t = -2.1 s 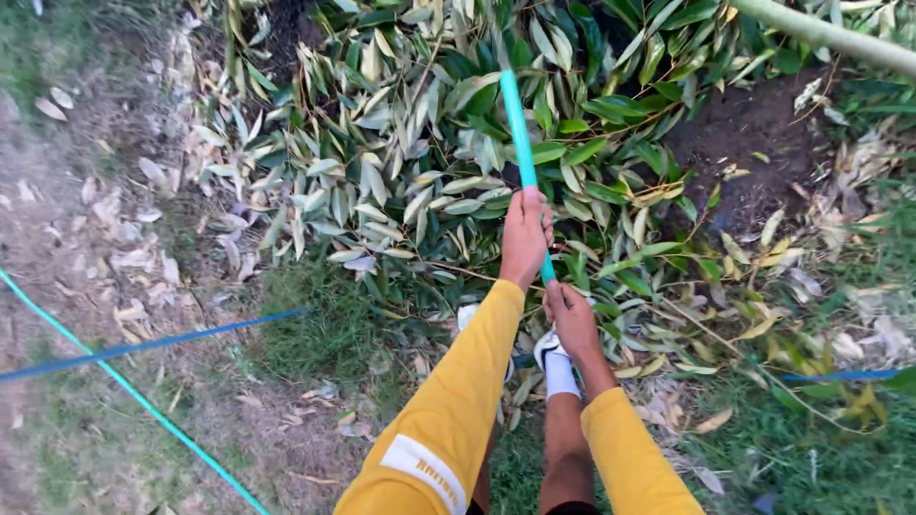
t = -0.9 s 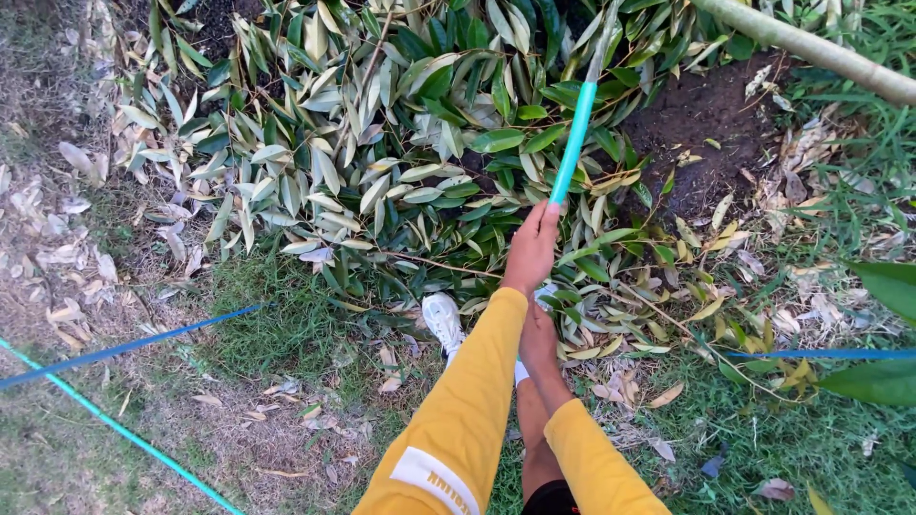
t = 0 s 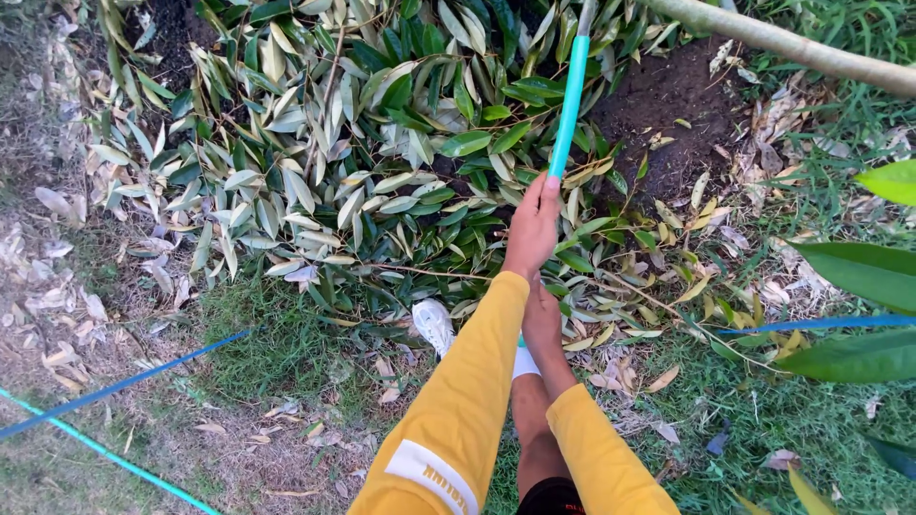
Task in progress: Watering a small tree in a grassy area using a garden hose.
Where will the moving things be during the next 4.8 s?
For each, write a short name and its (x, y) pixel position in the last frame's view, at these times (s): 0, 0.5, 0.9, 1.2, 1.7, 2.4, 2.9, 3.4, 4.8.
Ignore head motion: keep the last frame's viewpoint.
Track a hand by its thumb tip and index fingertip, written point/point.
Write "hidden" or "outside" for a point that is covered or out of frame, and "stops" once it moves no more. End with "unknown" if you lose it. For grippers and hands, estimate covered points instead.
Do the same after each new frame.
green garden hose: (560, 154) (544, 166) (548, 176) (538, 178) (539, 183) (542, 189) (560, 196) (535, 198) (458, 234)
left hand: (553, 181)/(558, 176) (541, 189)/(552, 184) (543, 200)/(547, 197) (530, 202)/(538, 199) (532, 209)/(538, 209) (533, 210)/(544, 219) (545, 214)/(550, 229) (527, 217)/(539, 229) (461, 244)/(481, 250)
right hand: (534, 276)/(512, 292) (531, 282)/(509, 303) (514, 299)/(503, 305) (518, 297)/(502, 303) (517, 302)/(504, 305) (518, 311)/(503, 309) (512, 319)/(499, 316) (520, 312)/(497, 318) (516, 312)/(513, 343)

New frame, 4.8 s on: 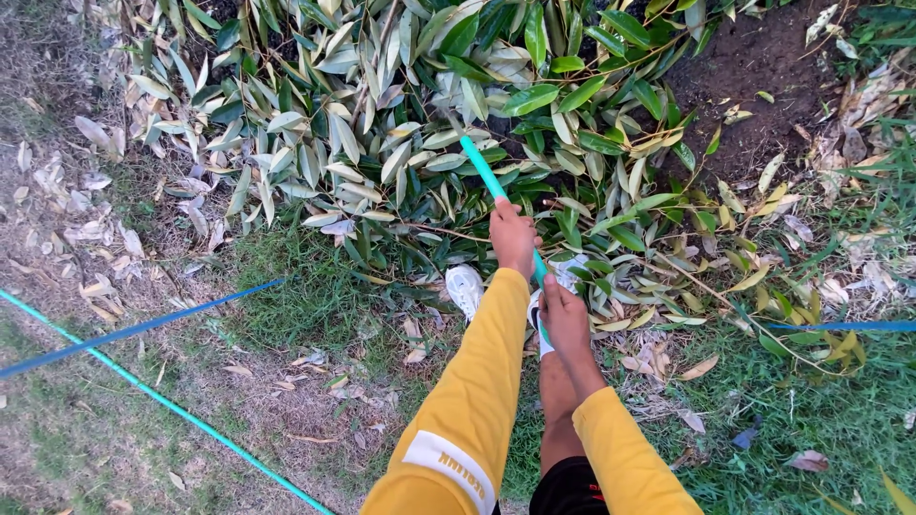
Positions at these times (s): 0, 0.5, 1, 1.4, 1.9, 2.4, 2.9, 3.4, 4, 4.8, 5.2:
green garden hose: (495, 189) (483, 187) (490, 172) (474, 178) (447, 191) (411, 200) (407, 222) (416, 215) (417, 215) (474, 196) (539, 224)
left hand: (497, 200)/(517, 209) (488, 197)/(509, 206) (501, 198)/(510, 197) (489, 201)/(498, 198) (460, 208)/(474, 206) (426, 216)/(440, 211) (425, 234)/(441, 232) (434, 229)/(446, 230) (436, 228)/(448, 234) (488, 220)/(495, 218) (552, 262)/(554, 258)
right hand: (549, 279)/(542, 310) (545, 275)/(538, 306) (539, 278)/(527, 283) (538, 276)/(529, 287) (524, 275)/(521, 298) (503, 275)/(511, 299) (507, 282)/(514, 305) (509, 281)/(518, 305) (506, 282)/(514, 306) (543, 236)/(515, 245) (520, 80)/(486, 91)

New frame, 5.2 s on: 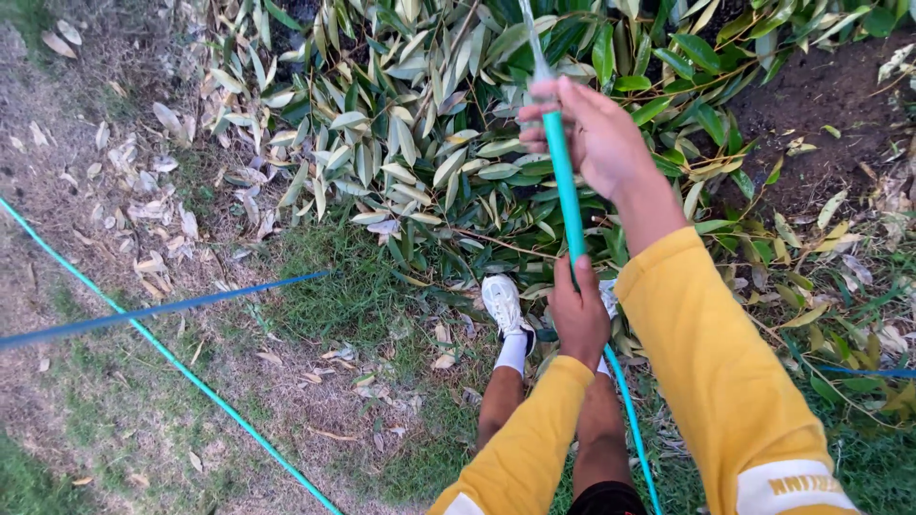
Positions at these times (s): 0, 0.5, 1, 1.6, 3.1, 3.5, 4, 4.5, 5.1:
green garden hose: (572, 222) (592, 205) (621, 195) (645, 198) (632, 240) (629, 248) (601, 285) (581, 289) (587, 306)
left hand: (581, 261)/(582, 258) (597, 230)/(603, 246) (624, 211)/(636, 238) (637, 215)/(641, 250) (632, 255)/(633, 290) (620, 258)/(626, 296) (601, 294)/(612, 330) (578, 292)/(593, 327) (584, 312)/(591, 346)
right hand: (569, 81)/(534, 91) (583, 86)/(556, 129) (620, 65)/(602, 115) (678, 64)/(649, 116) (653, 130)/(629, 172) (655, 149)/(630, 185) (581, 204)/(579, 237) (554, 202)/(555, 240) (574, 230)/(567, 262)

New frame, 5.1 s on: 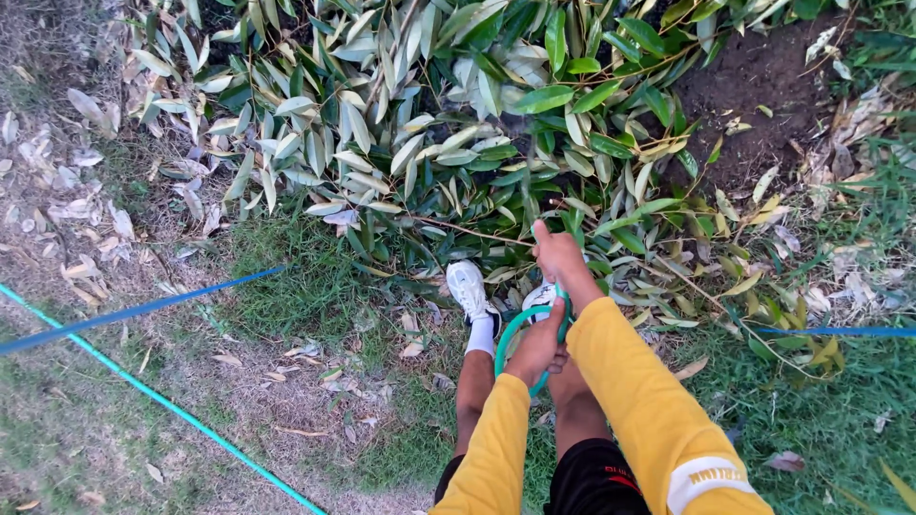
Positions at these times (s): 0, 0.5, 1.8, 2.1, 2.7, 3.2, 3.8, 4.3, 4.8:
green garden hose: (560, 293) (558, 297) (662, 237) (657, 261) (647, 262) (621, 208) (618, 222) (614, 210) (606, 191)
left hand: (557, 300)/(565, 333) (560, 304)/(563, 337) (659, 245)/(634, 285) (655, 264)/(631, 300) (645, 269)/(623, 305) (617, 220)/(614, 263) (611, 231)/(604, 276) (608, 222)/(607, 267) (603, 198)/(609, 249)
right hand: (542, 218)/(538, 251) (528, 240)/(532, 268) (737, 186)/(694, 195) (729, 212)/(688, 220) (704, 215)/(669, 222) (650, 119)/(620, 146) (657, 136)/(623, 160) (642, 114)/(607, 142) (615, 82)/(586, 110)

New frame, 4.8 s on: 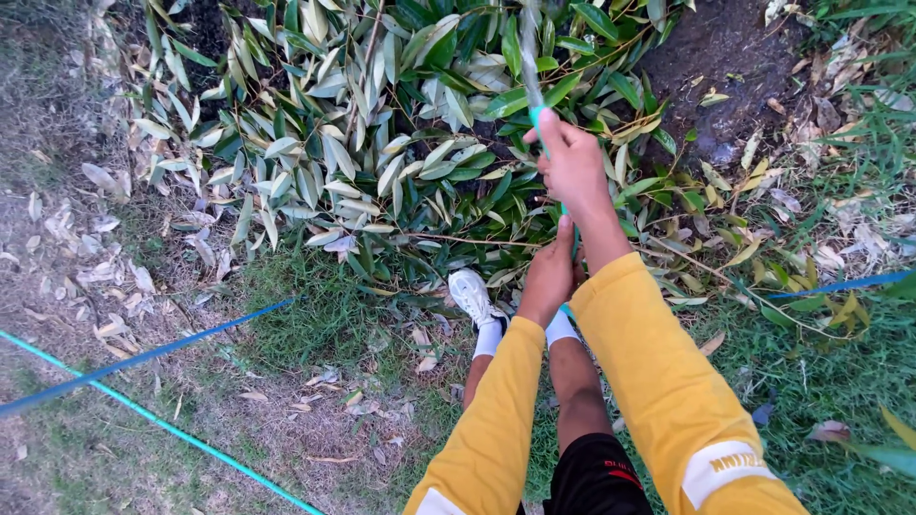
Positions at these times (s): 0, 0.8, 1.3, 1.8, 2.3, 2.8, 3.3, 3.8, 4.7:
green garden hose: (564, 212) (554, 214) (572, 221) (571, 215) (581, 211) (589, 209) (592, 211) (587, 219) (594, 231)
left hand: (564, 218)/(581, 265) (553, 224)/(562, 268) (568, 232)/(570, 274) (567, 226)/(571, 270) (573, 223)/(578, 266) (581, 219)/(582, 266) (581, 220)/(585, 269) (582, 228)/(579, 275) (590, 239)/(589, 287)
right hand: (549, 113)/(531, 141) (556, 117)/(534, 142) (583, 126)/(555, 150) (584, 118)/(556, 143) (619, 121)/(586, 141) (618, 112)/(587, 132) (621, 119)/(591, 141) (612, 129)/(585, 153) (617, 145)/(590, 169)

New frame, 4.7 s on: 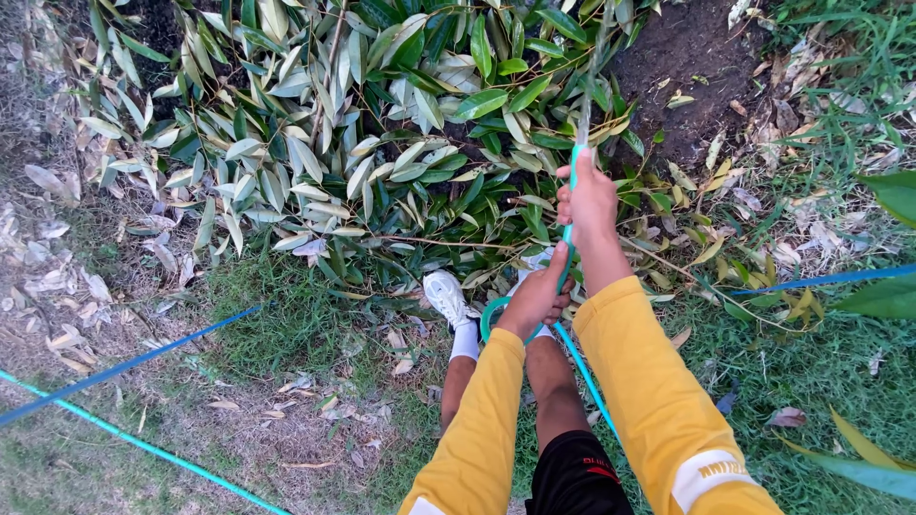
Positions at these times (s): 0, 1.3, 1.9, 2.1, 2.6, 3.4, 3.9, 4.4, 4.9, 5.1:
green garden hose: (567, 236) (491, 326) (489, 333) (493, 338) (518, 375) (501, 355) (505, 295) (506, 302) stops
left hand: (563, 245)/(562, 292) (531, 281)/(561, 321) (537, 288)/(549, 336) (523, 292)/(549, 316) (516, 291)/(548, 311) (498, 265)/(526, 301) (494, 259)/(508, 303) (495, 268)/(519, 300) (498, 269)/(531, 291) (501, 269)/(532, 296)
right hand: (588, 151)/(563, 174) (502, 205)/(504, 228) (516, 214)/(513, 239) (496, 220)/(498, 242) (475, 225)/(483, 246) (465, 178)/(465, 202) (469, 165)/(461, 187) (473, 172)/(467, 205) (466, 174)/(466, 213) (464, 174)/(466, 213)

